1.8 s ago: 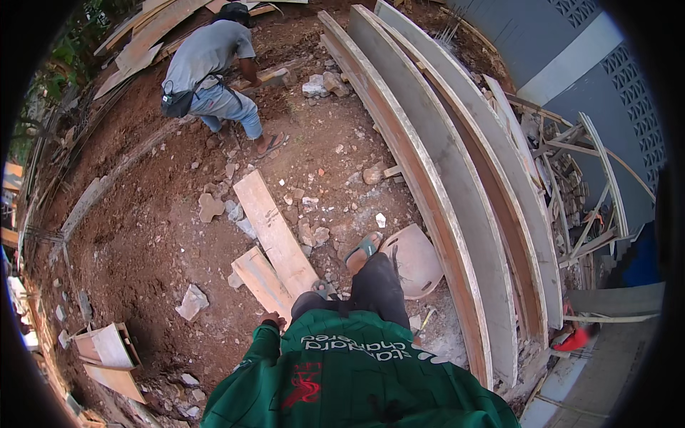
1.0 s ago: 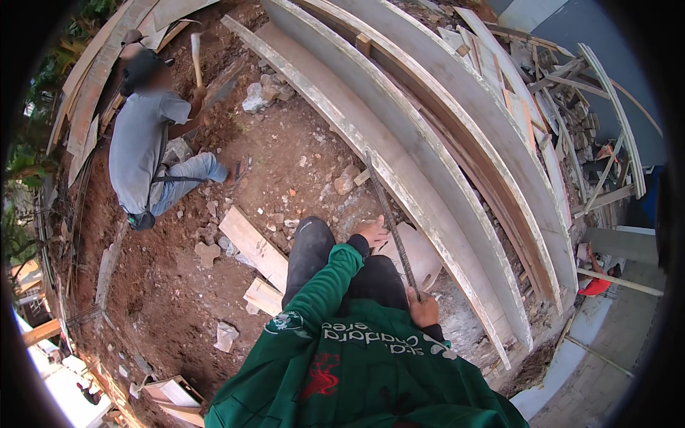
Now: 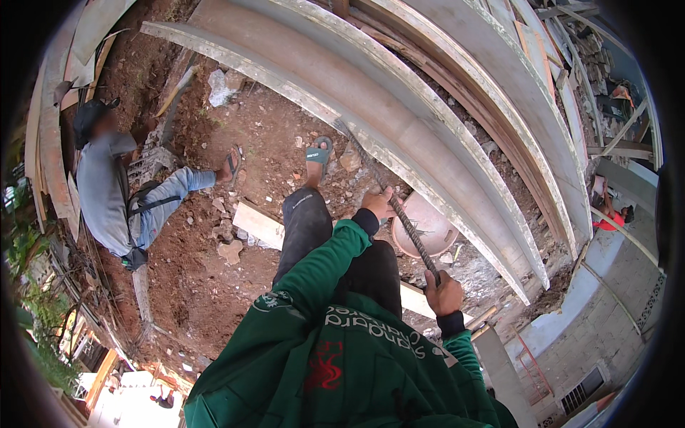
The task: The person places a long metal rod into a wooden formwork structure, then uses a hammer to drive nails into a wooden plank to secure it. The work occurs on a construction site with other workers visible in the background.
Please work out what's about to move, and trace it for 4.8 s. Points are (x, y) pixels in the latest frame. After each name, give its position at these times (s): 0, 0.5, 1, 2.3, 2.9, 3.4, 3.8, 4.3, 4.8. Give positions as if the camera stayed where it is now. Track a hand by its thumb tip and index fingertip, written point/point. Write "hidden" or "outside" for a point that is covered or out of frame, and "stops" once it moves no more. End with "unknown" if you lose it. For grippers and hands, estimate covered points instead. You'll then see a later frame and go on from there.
ribbed metal crowbar rod: (398, 209) (381, 202) (382, 200) (375, 179) (371, 174) (351, 186) (366, 193) (356, 171) (352, 165)
left hand: (390, 187)/(393, 193) (384, 196)/(383, 199) (385, 196)/(385, 201) (326, 126)/(329, 129) (331, 129)/(330, 134) (296, 123)/(298, 123) (300, 116)/(302, 115) (318, 137)/(321, 133) (327, 126)/(336, 136)
right hand: (428, 274)/(437, 283) (408, 265)/(419, 272) (413, 265)/(422, 271) (412, 225)/(413, 221) (410, 218)/(410, 218) (397, 254)/(401, 258) (403, 266)/(411, 277) (398, 262)/(413, 274) (400, 248)/(414, 259)

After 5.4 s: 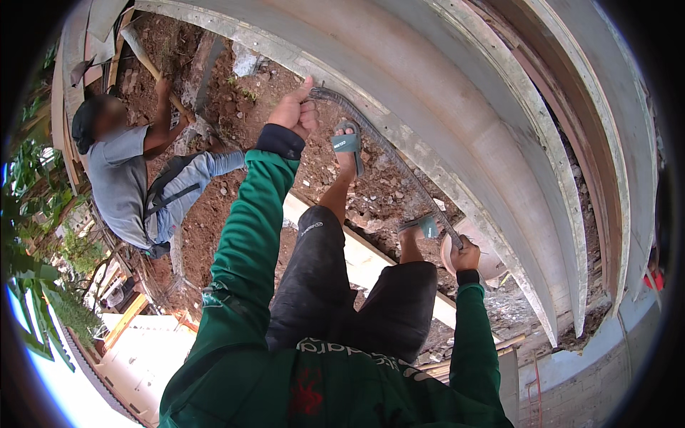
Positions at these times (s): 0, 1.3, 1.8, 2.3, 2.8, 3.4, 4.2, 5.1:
ribbed metal crowbar rod: (398, 162) (380, 159) (359, 120) (378, 140) (355, 117) (355, 118) (387, 180) (310, 98)
left hand: (305, 79)/(316, 92) (299, 87)/(324, 96) (316, 68)/(336, 85) (278, 84)/(298, 92) (256, 45)/(249, 65) (273, 46)/(280, 48) (255, 113)/(261, 113) (271, 48)/(281, 61)
right hand: (452, 243)/(456, 241) (413, 352)/(433, 374) (436, 287)/(457, 311) (434, 239)/(441, 244) (433, 212)/(436, 212) (418, 217)/(424, 224) (439, 273)/(447, 280) (380, 267)/(411, 287)

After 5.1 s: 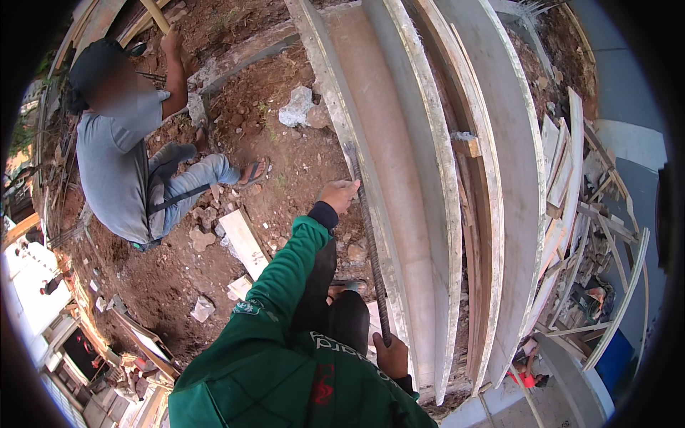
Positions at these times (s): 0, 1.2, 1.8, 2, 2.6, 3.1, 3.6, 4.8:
ribbed metal crowbar rod: (371, 244) (355, 225) (353, 233) (354, 230) (359, 221) (349, 212) (349, 204) (346, 202)
left hand: (359, 179)/(357, 190) (347, 166)/(345, 183) (346, 176)/(343, 195) (347, 175)/(341, 192) (349, 168)/(346, 186) (343, 163)/(338, 176) (326, 113)/(327, 126) (328, 113)/(332, 116)
right hand: (376, 335)/(380, 344) (358, 339)/(369, 344) (352, 342)/(361, 351) (354, 344)/(364, 355) (365, 322)/(370, 333) (358, 290)/(359, 295) (353, 276)/(355, 278) (353, 277)/(358, 280)

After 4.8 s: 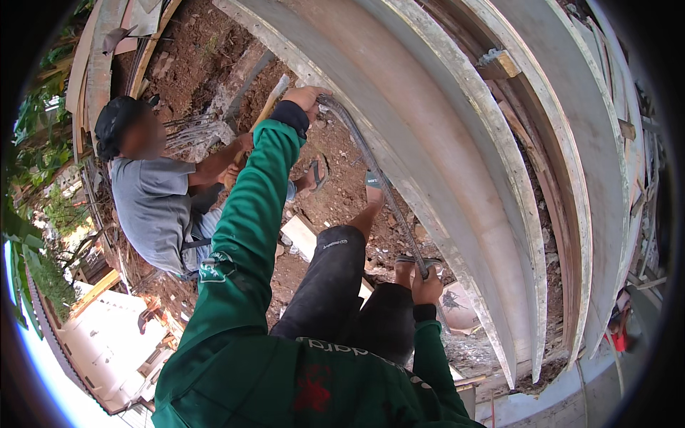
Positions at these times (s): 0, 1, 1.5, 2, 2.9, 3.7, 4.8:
ribbed metal crowbar rod: (382, 183) (375, 180) (368, 254) (395, 321) (393, 342) (449, 328) (554, 328)
left hand: (321, 91)/(329, 92) (319, 99)/(323, 103) (293, 148)/(299, 150) (398, 253)/(402, 250) (446, 326)/(442, 317) (391, 244)/(379, 236) (432, 274)/(431, 263)
right hand: (416, 267)/(423, 269) (410, 259)/(413, 258) (403, 319)/(407, 313) (374, 378)/(372, 379) (347, 344)/(341, 341) (411, 358)/(412, 354) (500, 370)/(490, 370)

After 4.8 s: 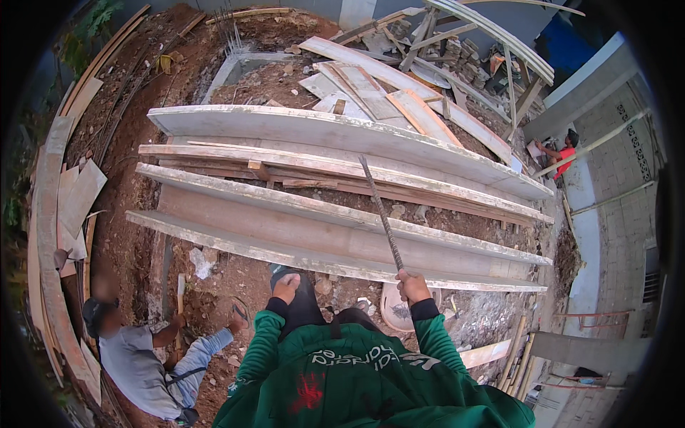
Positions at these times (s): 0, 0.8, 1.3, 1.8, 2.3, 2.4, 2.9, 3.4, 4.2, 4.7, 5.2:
ribbed metal crowbar rod: (383, 217) (418, 194) (420, 195) (420, 183) (403, 192) (404, 190) (393, 192) (374, 199) (376, 186) (314, 181) (306, 176)
left hand: (300, 279)/(300, 278) (405, 246)/(402, 257) (398, 266)/(394, 276) (393, 255)/(385, 263) (383, 266)/(376, 274) (382, 266)/(375, 274) (373, 271)/(368, 277) (368, 284)/(366, 294) (357, 258)/(359, 272) (310, 263)/(311, 277) (298, 254)/(301, 268)
right hand: (400, 272)/(397, 280) (411, 203)/(410, 207) (410, 210)/(407, 212) (414, 200)/(407, 203) (401, 207)/(395, 210) (401, 207)/(394, 210) (390, 208)/(383, 212) (374, 220)/(367, 226) (370, 204)/(371, 206) (312, 203)/(314, 206) (304, 195)/(311, 196)

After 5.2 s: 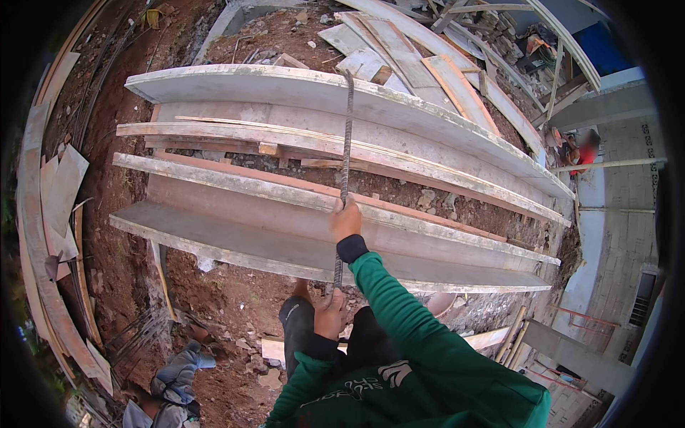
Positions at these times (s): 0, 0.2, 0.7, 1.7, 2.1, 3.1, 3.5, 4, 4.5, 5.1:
ribbed metal crowbar rod: (345, 177) (322, 175) (248, 162) (271, 271) (261, 276) (190, 266) (186, 265) (195, 255) (214, 237) (213, 228)
left hand: (337, 287)/(342, 304) (329, 289)/(334, 307) (249, 275)/(258, 290) (275, 266)/(288, 267) (262, 267)/(274, 268) (178, 243)/(186, 244) (174, 244)/(183, 245) (183, 237)/(195, 239) (208, 233)/(219, 240) (142, 231)/(150, 232)
right hand: (340, 199)/(347, 198) (322, 198)/(326, 196) (247, 187)/(253, 189) (352, 318)/(351, 313) (335, 317)/(339, 316) (195, 296)/(203, 296) (200, 295)/(207, 296) (222, 288)/(228, 284) (290, 261)/(300, 256) (298, 227)/(309, 221)

